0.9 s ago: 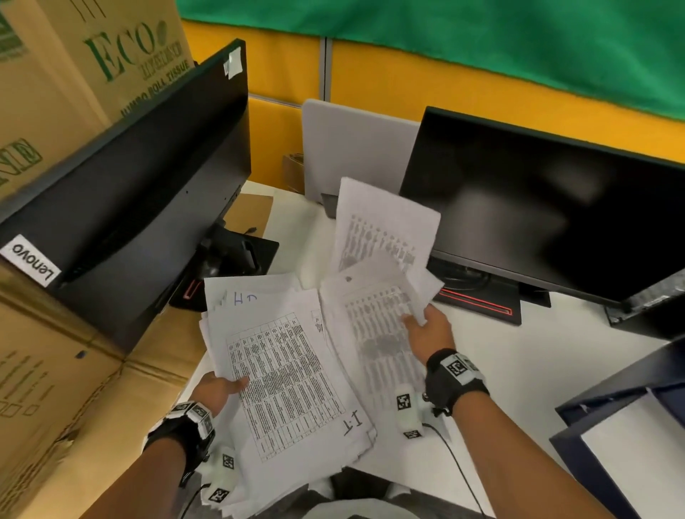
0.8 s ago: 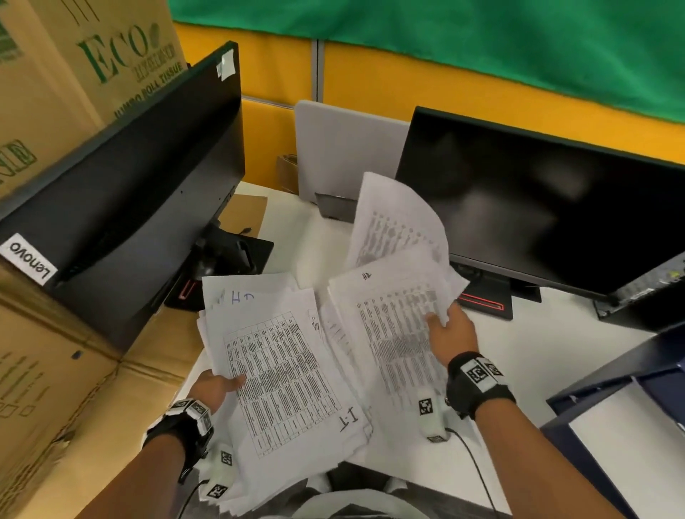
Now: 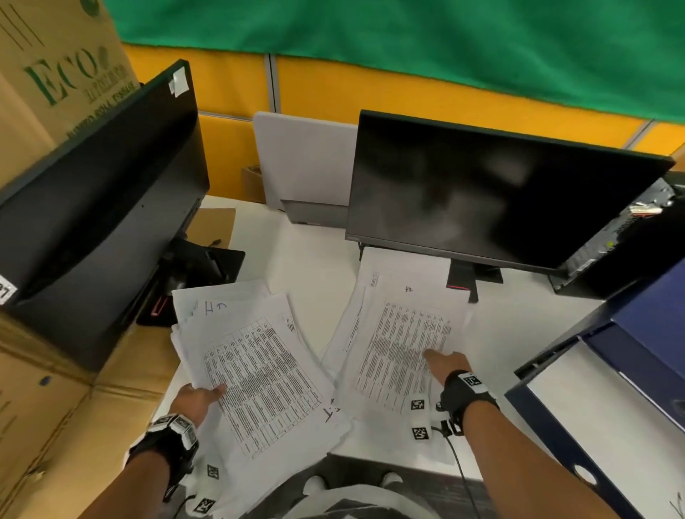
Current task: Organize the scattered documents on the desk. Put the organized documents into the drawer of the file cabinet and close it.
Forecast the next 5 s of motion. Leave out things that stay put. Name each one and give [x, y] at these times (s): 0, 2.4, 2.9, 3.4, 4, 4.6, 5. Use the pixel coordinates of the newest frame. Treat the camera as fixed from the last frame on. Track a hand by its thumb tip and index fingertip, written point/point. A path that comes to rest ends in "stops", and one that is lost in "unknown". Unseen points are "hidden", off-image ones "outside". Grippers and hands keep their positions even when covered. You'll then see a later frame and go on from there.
stack of printed documents: [398, 342] [387, 345] [378, 306] [380, 312] [381, 292] [372, 300] [379, 291]
left hand: [228, 385]/[216, 398] [317, 291]/[337, 296] [336, 317]/[329, 287] [321, 326]/[337, 295] [348, 285]/[344, 260] [325, 284]/[307, 249] [330, 261]/[332, 241]
right hand: [425, 350]/[450, 354] [441, 329]/[441, 317] [429, 318]/[431, 293] [426, 337]/[442, 292] [423, 303]/[430, 280] [415, 309]/[438, 277] [423, 294]/[435, 272]

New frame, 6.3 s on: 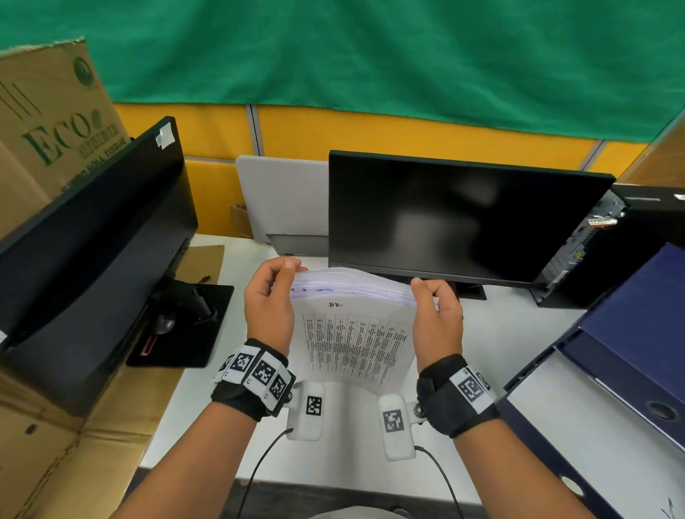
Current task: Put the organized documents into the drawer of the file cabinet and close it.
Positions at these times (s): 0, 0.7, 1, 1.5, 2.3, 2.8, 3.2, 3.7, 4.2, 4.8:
stack of printed documents: [351, 330] [351, 329] [343, 319] [342, 326] [358, 354] [357, 351] [358, 348] [359, 349] [358, 348] [358, 322]
left hand: [287, 262]/[299, 261] [310, 292]/[288, 255] [328, 287]/[332, 264] [256, 296]/[262, 283] [292, 348]/[287, 333] [281, 310]/[286, 314] [283, 308]/[287, 311] [290, 312]/[289, 311] [288, 338]/[288, 328] [307, 280]/[261, 242]
right hand: [419, 277]/[414, 290] [400, 300]/[404, 291] [359, 277]/[351, 268] [408, 320]/[410, 310] [423, 365]/[436, 347] [441, 332]/[440, 334] [443, 331]/[438, 332] [434, 330]/[437, 331] [436, 323]/[439, 317] [401, 293]/[395, 280]

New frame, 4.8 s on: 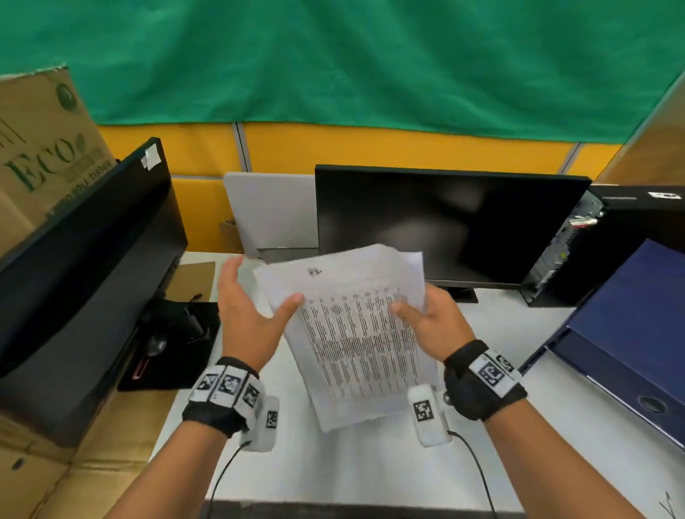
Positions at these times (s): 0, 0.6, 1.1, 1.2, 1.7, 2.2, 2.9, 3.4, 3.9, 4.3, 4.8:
stack of printed documents: [351, 334] [352, 344] [351, 347] [349, 347] [349, 346] [351, 328] [351, 338] [346, 342] [354, 330] [354, 361] [349, 363]
left hand: [298, 294]/[251, 259] [309, 330]/[294, 295] [302, 304]/[297, 290] [293, 290]/[295, 285] [305, 315]/[288, 280] [305, 305]/[300, 289] [303, 320]/[274, 291] [291, 313]/[309, 296] [271, 341]/[272, 316] [287, 361]/[281, 337] [271, 327]/[274, 329]
right hand: [392, 302]/[385, 290] [395, 338]/[413, 306] [398, 309]/[410, 299] [405, 301]/[406, 299] [400, 316]/[416, 295] [400, 315]/[413, 301] [403, 317]/[399, 303] [403, 299]/[419, 265] [418, 331]/[419, 316] [424, 369]/[437, 345] [431, 340]/[434, 340]

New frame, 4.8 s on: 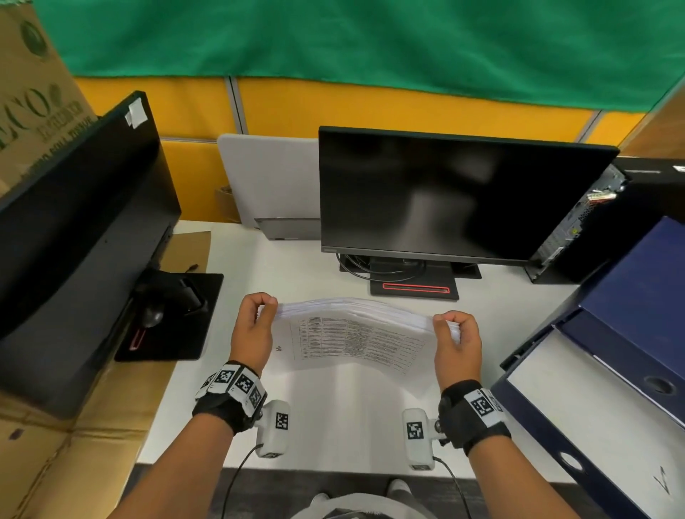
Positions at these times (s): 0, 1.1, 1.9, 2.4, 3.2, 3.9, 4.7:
stack of printed documents: [353, 339] [372, 321] [382, 337] [386, 345] [382, 319] [365, 333] [360, 331]
left hand: [272, 301]/[275, 303] [336, 271]/[321, 230] [335, 314]/[329, 287] [330, 275]/[331, 268] [330, 285]/[324, 269] [310, 269]/[311, 261] [314, 308]/[307, 284]
right hand: [438, 317]/[441, 318] [417, 302]/[410, 287] [436, 329]/[444, 309] [448, 296]/[460, 283] [436, 309]/[454, 295] [425, 292]/[441, 279] [416, 308]/[430, 293]

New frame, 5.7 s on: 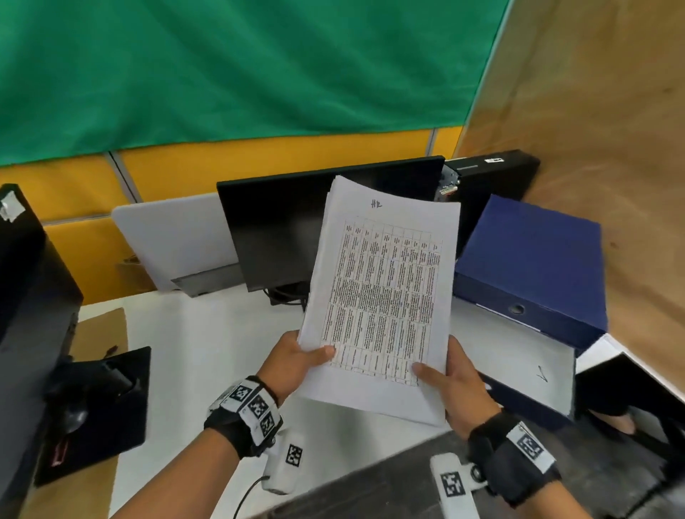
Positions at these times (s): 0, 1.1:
stack of printed documents: [382, 300] [489, 398]
left hand: [333, 350]/[338, 339] [380, 372]/[382, 402]
right hand: [414, 368]/[419, 336] [527, 476]/[515, 447]

